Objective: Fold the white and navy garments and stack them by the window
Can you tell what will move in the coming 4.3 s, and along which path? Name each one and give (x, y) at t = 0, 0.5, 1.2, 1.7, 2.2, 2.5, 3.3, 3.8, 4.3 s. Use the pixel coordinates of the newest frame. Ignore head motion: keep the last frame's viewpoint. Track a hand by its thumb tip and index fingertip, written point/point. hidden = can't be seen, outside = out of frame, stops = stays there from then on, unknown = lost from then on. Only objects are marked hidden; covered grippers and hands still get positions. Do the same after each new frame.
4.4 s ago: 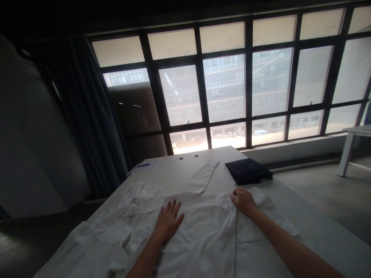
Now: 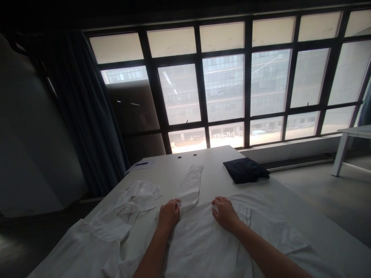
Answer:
left hand: (177, 205)/(179, 201) (183, 205)/(181, 210) (182, 207)/(179, 199) (180, 206)/(177, 205) (175, 203)/(175, 203) (166, 183)/(164, 182) (161, 213)/(156, 215) (159, 224)/(153, 226) (158, 220)/(154, 222)
right hand: (214, 209)/(212, 205) (214, 209)/(212, 205) (214, 209)/(212, 205) (214, 209)/(212, 204) (214, 209)/(212, 205) (214, 208)/(212, 203) (207, 216)/(207, 216) (205, 224)/(201, 219) (206, 226)/(202, 222)

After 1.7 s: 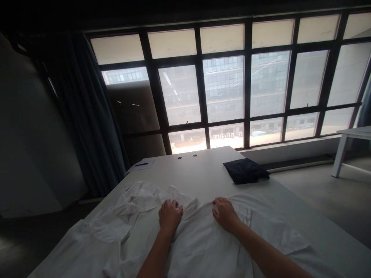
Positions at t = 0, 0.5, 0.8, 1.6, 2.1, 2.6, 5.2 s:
white long-sleeved shirt: (217, 243) (217, 243) (217, 244) (216, 246) (215, 248) (216, 249) (217, 231)
left hand: (180, 206)/(177, 206) (176, 203)/(176, 204) (167, 184)/(165, 183) (162, 214)/(156, 216) (160, 225)/(154, 227) (159, 220)/(155, 223) (160, 200)/(156, 204)
right hand: (215, 210)/(213, 205) (215, 210)/(213, 205) (215, 209)/(213, 204) (208, 217)/(208, 216) (206, 225)/(202, 220) (207, 227)/(202, 223) unknown

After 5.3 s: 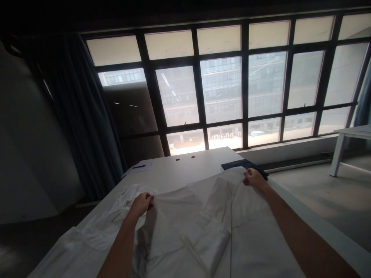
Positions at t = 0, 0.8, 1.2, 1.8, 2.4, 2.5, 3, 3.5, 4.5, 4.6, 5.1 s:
white long-sleeved shirt: (214, 230) (214, 233) (216, 234) (217, 234) (217, 235) (216, 235) (216, 235) (218, 238) stops
left hand: (159, 197)/(155, 201) (189, 222)/(189, 211) (192, 225)/(190, 211) (193, 227)/(190, 210) (193, 227)/(189, 211) (193, 227)/(189, 211) (195, 232)/(190, 214) (179, 226)/(175, 228) (164, 212)/(161, 221) (159, 216)/(155, 226) (151, 218)/(149, 224)
right hand: (243, 173)/(243, 174) (215, 219)/(205, 205) (242, 239)/(239, 239) (237, 240)/(239, 243) (245, 230)/(248, 229) (246, 226)/(248, 227) (240, 237)/(236, 229) (242, 248)/(237, 239) (247, 233)/(248, 233) (242, 240)/(238, 236) (234, 274)/(220, 243)

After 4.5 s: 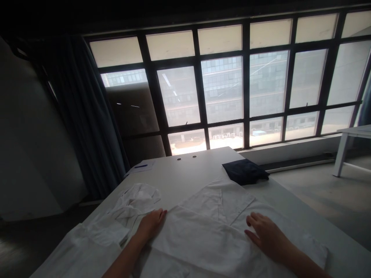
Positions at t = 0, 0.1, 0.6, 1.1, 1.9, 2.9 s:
left hand: (166, 211)/(163, 219) (161, 214)/(158, 223) (153, 215)/(151, 222) (192, 230)/(191, 214) (171, 251)/(166, 233) (178, 240)/(178, 220)
right hand: (247, 231)/(248, 231) (242, 238)/(239, 234) (234, 270)/(221, 241) (233, 271)/(218, 240) (237, 239)/(229, 221) (242, 249)/(235, 222)

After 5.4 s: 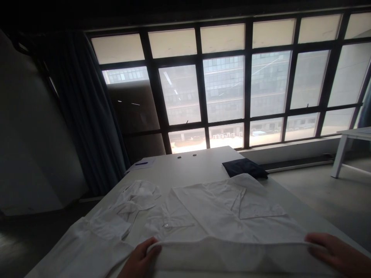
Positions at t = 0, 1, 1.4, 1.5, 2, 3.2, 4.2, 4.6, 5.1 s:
white long-sleeved shirt: (217, 228) (214, 222) (215, 222) (215, 222) (216, 221) (213, 221) (206, 213) stops
left hand: (160, 244)/(157, 249) (159, 233)/(160, 232) (155, 233)/(157, 227) (156, 233)/(158, 229) (164, 242)/(171, 234) (208, 259)/(205, 228) (199, 242)/(197, 219) (202, 244)/(208, 224) (203, 241)/(206, 224)
right hand: (304, 240)/(306, 241) (284, 213)/(282, 216) (284, 213)/(282, 216) (284, 213)/(282, 217) (289, 218)/(287, 217) (285, 217)/(285, 220) (266, 204)/(263, 203) (230, 229)/(222, 217) (230, 228)/(225, 211)

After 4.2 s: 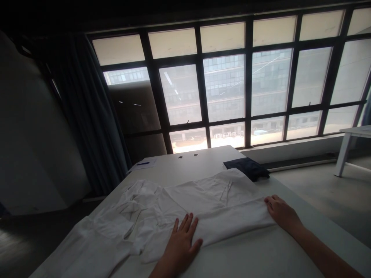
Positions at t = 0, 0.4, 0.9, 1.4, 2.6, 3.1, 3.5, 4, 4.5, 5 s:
white long-sleeved shirt: (208, 212) (210, 211) (209, 212) (209, 212) (209, 212) (209, 212) (207, 213) (214, 227) stops
left hand: (201, 241)/(199, 218) (204, 242)/(210, 222) (205, 239)/(208, 223) unknown
right hand: (268, 202)/(265, 202) (232, 227)/(224, 216) (232, 227)/(227, 210) (240, 214)/(237, 208) (250, 206)/(247, 201) (236, 223)/(231, 207) (241, 218)/(239, 203) (246, 213)/(249, 212) (212, 235)/(209, 222) (214, 237)/(210, 223)

